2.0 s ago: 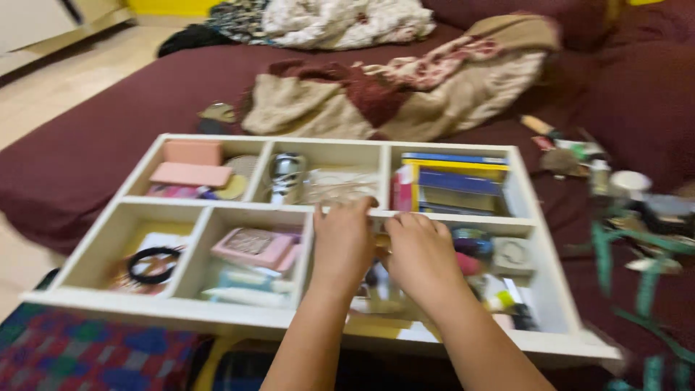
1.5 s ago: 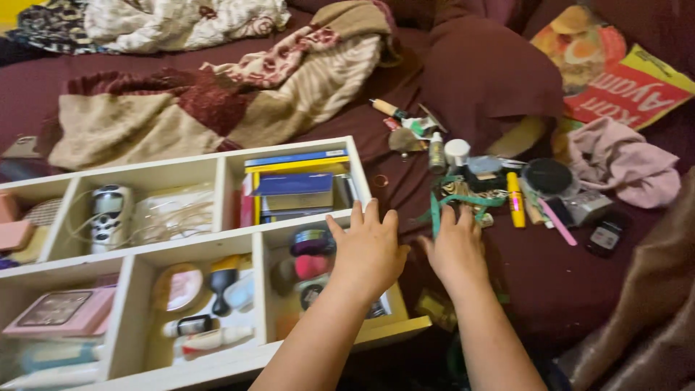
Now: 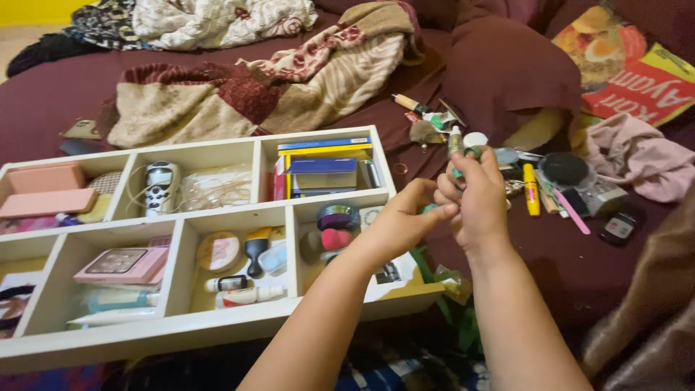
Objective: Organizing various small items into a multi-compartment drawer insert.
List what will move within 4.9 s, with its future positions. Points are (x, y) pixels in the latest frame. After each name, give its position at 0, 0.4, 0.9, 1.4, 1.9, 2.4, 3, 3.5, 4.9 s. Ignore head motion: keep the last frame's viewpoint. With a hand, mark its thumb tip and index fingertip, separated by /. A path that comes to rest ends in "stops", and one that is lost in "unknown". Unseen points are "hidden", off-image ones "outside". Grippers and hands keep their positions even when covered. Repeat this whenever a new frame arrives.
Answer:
green measuring tape: (456, 177) (362, 212) (296, 151) (234, 170) (134, 189) (126, 189) (107, 189) (113, 200) (113, 200)
small clear spray bottle: (456, 141) (456, 141) (456, 141) (456, 141) (456, 141) (456, 141) (456, 141) (456, 141) (396, 154)
left hand: (453, 211)/(444, 187) (356, 170)/(345, 141) (294, 186)/(323, 187) (192, 194)/(214, 203) (111, 209)/(111, 195) (89, 186)/(89, 186) (81, 201)/(82, 203) (275, 154)/(250, 137) (408, 164)/(396, 158)
right hand: (458, 155)/(467, 158) (348, 241)/(363, 205) (294, 151)/(294, 160) (225, 150)/(251, 154) (124, 225)/(133, 193) (128, 180)/(145, 180) (104, 217)/(86, 209) (282, 154)/(278, 125) (413, 173)/(408, 157)

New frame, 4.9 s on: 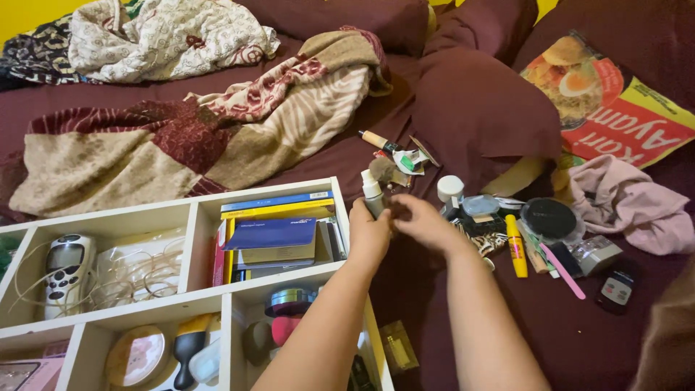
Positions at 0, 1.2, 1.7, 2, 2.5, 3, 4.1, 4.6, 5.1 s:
small clear spray bottle: (372, 195) (214, 310) outside outside outside outside outside outside outside
small white-lidded jar: (451, 189) (356, 188) outside (164, 382) (172, 355) (180, 329) outside outside outside
left hand: (387, 211)/(372, 203) (249, 309)/(230, 269) outside outside outside outside outside/(116, 386) outside outside
right hand: (392, 222)/(386, 201) (359, 175)/(356, 164) outside/(182, 382) outside outside (176, 345)/(169, 319) outside outside outside

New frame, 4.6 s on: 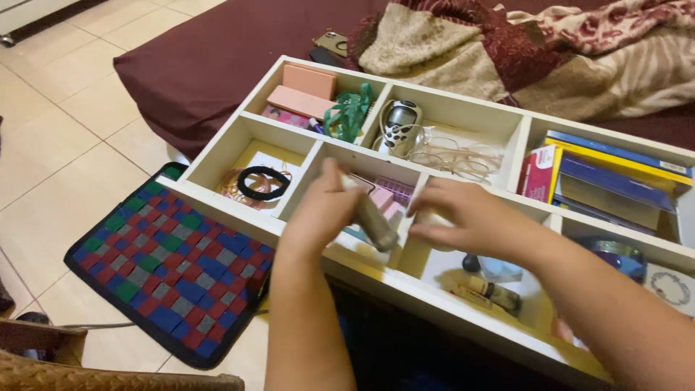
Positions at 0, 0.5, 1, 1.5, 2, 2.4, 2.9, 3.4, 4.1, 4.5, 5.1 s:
small clear spray bottle: (371, 217) (359, 236) (357, 241) (350, 254) stops
small white-lidded jar: (434, 225) (341, 205) (365, 208) (335, 168) (303, 182) (313, 184) (325, 190) (325, 190) (325, 190) (323, 188) (320, 185)
pink cosmetic box with picture label: (372, 192) (372, 192) (346, 171) (372, 194) (347, 161) (370, 176) (370, 176) (370, 176) (352, 173) (343, 185) (347, 190)
left hand: (365, 193)/(351, 179) (322, 210)/(313, 201) (321, 219)/(329, 208) (343, 229)/(343, 212) (360, 241)/(356, 210) (354, 237)/(348, 226) (479, 229)/(472, 223) (576, 239)/(569, 197) (350, 184)/(340, 160) (320, 198)/(318, 185) (327, 211)/(324, 197)
right hand: (413, 231)/(413, 216) (333, 189)/(328, 188) (362, 233)/(358, 202) (329, 175)/(337, 149) (308, 206)/(296, 170) (332, 192)/(316, 185) (528, 261)/(507, 244) (633, 355)/(613, 314) (371, 197)/(364, 169) (378, 209)/(368, 180) (376, 212)/(374, 207)

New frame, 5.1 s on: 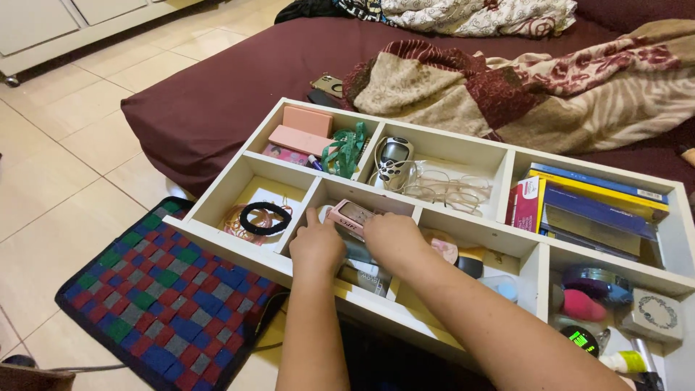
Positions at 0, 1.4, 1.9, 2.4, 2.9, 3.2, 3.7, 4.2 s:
small white-lidded jar: (325, 214) (306, 210) (262, 170) (246, 193) stops
pink cosmetic box with picture label: (351, 218) (344, 221) (351, 236) stops
small blue tube: outside outside outside outside outside outside outside (581, 265)
left hand: (330, 239)/(327, 225) (317, 218)/(293, 199) (268, 177)/(260, 161) (323, 179)/(308, 156) (693, 272)/(685, 232) (682, 332)/(676, 294) outside (579, 265)/(559, 266)
right hand: (378, 240)/(377, 235) (366, 243)/(343, 215) (294, 213)/(290, 206) (328, 217)/(320, 188) outside/(668, 275) outside outside (573, 318)/(607, 224)

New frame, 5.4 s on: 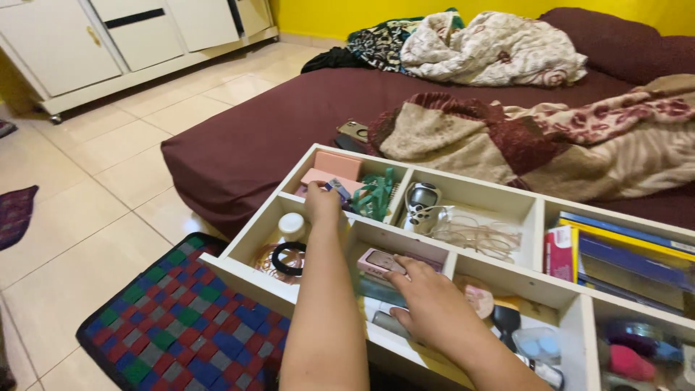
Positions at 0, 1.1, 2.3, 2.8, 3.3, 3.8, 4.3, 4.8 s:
small blue tube: (338, 190) hidden hidden hidden hidden (352, 207) stops
small copper ring: outside outside outside outside outside (572, 298) hidden hidden
left hand: (335, 190)/(324, 185) outside outside outside outside (573, 309)/(554, 297) (405, 288)/(374, 261) outside
right hand: (393, 314)/(389, 273) outside outside outside outside (608, 316)/(591, 288) (467, 336)/(460, 300) outside

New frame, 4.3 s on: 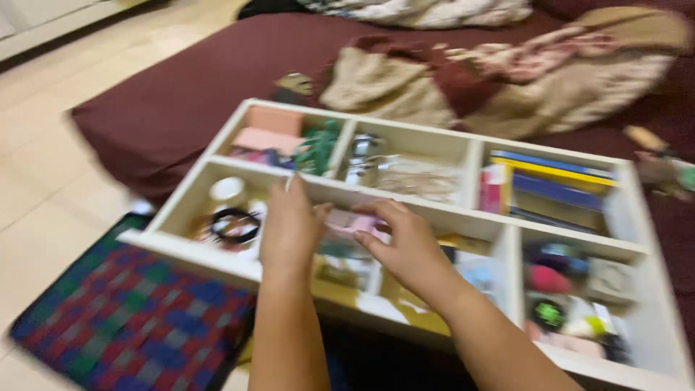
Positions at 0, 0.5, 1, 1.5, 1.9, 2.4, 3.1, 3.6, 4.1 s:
beige concealer tube with black cap: (647, 140) (647, 140) (647, 140) (647, 140) (647, 140) (639, 167) (687, 200) (613, 174) hidden
small red packet: hidden hidden (685, 156) (685, 156) (690, 154) hidden hidden hidden (386, 162)
fuzzy pom-pom keychain bunch: (669, 174) (669, 174) (669, 174) (649, 199) (645, 255) stops
left hand: (324, 212)/(295, 192) (658, 225)/(659, 183) (652, 196)/(646, 142) (658, 189)/(646, 182) (663, 195)/(642, 184) (655, 203)/(645, 206) (682, 226)/(676, 214) (593, 172)/(576, 184) (374, 149)/(392, 143)
right hand: (359, 237)/(356, 211) outside (669, 206)/(681, 167) (653, 197)/(660, 189) (662, 193)/(662, 181) (637, 186)/(649, 177) (684, 226)/(692, 201) (606, 189)/(599, 170) (386, 169)/(385, 147)

